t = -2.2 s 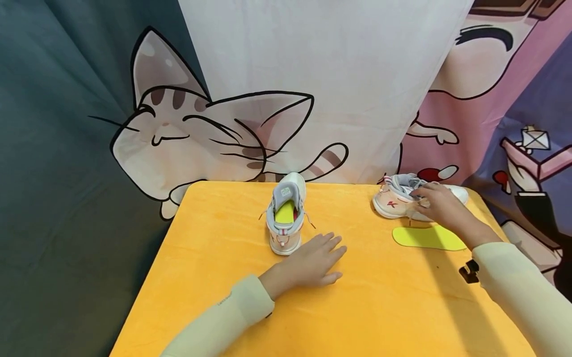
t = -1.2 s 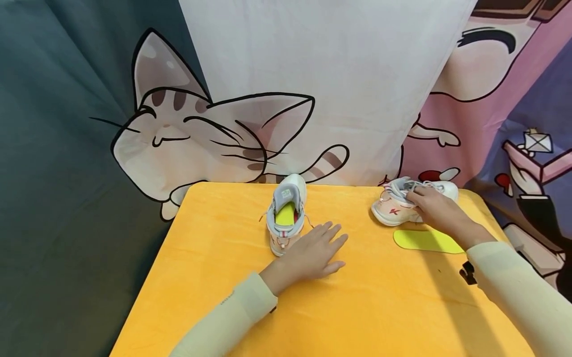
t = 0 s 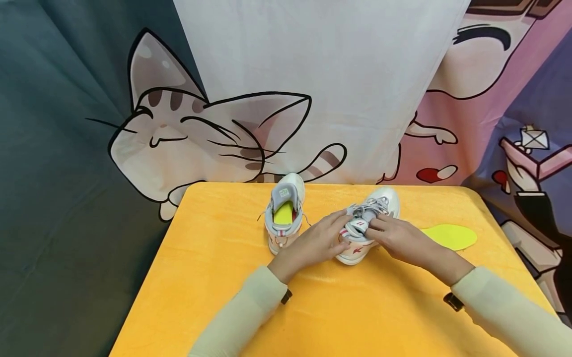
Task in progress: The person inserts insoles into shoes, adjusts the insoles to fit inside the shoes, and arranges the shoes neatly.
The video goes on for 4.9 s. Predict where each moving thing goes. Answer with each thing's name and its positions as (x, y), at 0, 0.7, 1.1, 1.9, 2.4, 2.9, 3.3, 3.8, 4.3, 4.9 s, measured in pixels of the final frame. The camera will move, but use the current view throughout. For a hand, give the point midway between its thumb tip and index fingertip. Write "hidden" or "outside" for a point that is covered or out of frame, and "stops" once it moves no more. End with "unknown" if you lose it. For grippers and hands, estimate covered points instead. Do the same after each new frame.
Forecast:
white and peach sneaker: (366, 224) (363, 229) (364, 229) (355, 232) (344, 236) (344, 236) (345, 240) stops
left hand: (352, 230) (343, 214) (348, 213) (342, 232) (333, 241) (335, 230) stops
right hand: (373, 239) (382, 222) (382, 222) (369, 224) (355, 226) (355, 227) (356, 232) (351, 238) (348, 247) (350, 244)

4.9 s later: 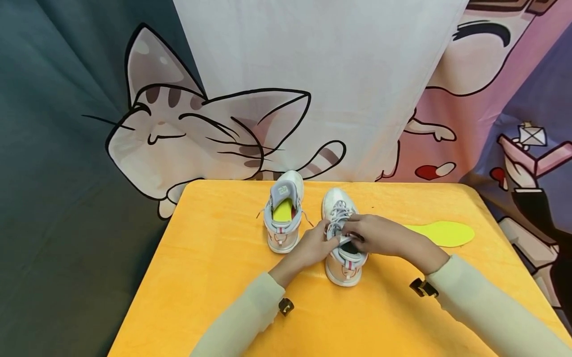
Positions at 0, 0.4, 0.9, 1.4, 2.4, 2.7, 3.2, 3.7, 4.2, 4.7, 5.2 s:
left hand: (337, 230) (344, 226) (347, 232) (349, 223) (331, 202) (329, 201) (352, 211) (359, 225) (353, 213) (355, 211) (357, 214)
right hand: (349, 241) (350, 234) (358, 236) (356, 237) (354, 238) (355, 237) (357, 238) (357, 239) (359, 240) stops

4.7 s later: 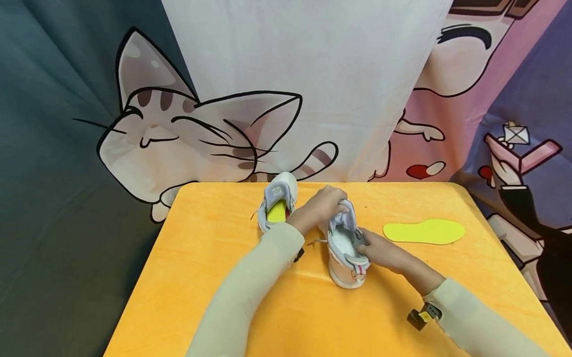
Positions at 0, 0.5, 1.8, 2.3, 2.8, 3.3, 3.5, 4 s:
left hand: (347, 211) (350, 214) (332, 226) (328, 233) (339, 223) (333, 214) stops
right hand: (356, 239) (355, 239) (382, 234) (393, 234) (356, 228) (356, 226) (356, 222) (353, 230)

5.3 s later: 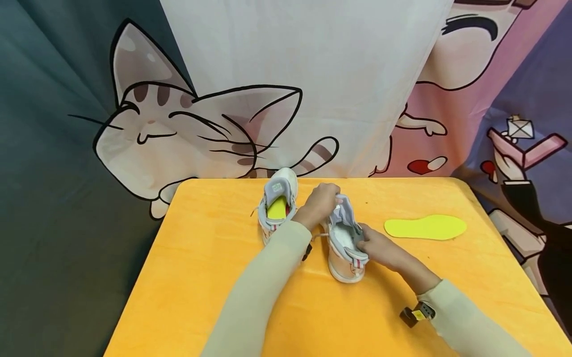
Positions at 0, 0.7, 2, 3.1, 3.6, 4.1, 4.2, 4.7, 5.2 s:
left hand: (341, 203) (346, 197) (333, 216) (318, 251) (320, 265) (319, 271) (319, 271) unknown
right hand: (356, 236) (355, 235) (377, 223) (413, 230) (416, 232) (426, 231) (429, 232) (432, 235) (435, 234)

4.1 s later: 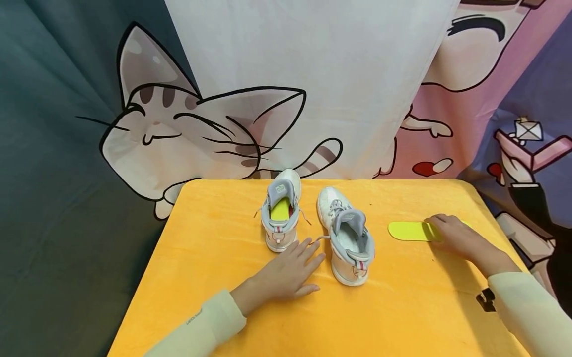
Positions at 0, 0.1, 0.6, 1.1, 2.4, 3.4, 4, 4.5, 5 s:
yellow insole: (430, 231) (430, 231) (430, 231) (430, 228) (415, 208) (352, 224) (348, 215) (352, 223) (354, 246)
right hand: (430, 234) (434, 235) (437, 238) (440, 236) (435, 207) (370, 214) (381, 197) (359, 215) (356, 234)

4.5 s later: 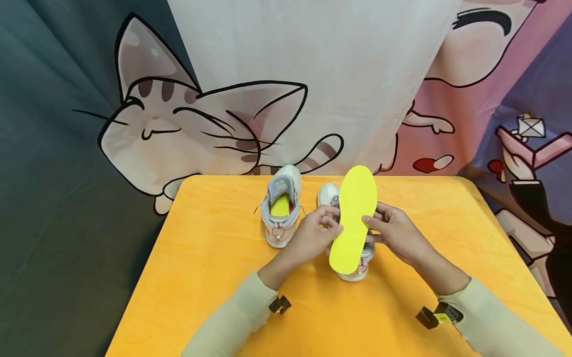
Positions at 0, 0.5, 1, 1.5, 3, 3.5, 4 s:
yellow insole: (353, 220) (356, 243) (365, 234) (366, 226) (405, 226) (415, 224) (413, 221)
left hand: (343, 219) (328, 198) (330, 208) (333, 209) (350, 208) stops
right hand: (360, 211) (357, 230) (357, 228) (363, 225) (407, 227) (416, 225) (414, 226)

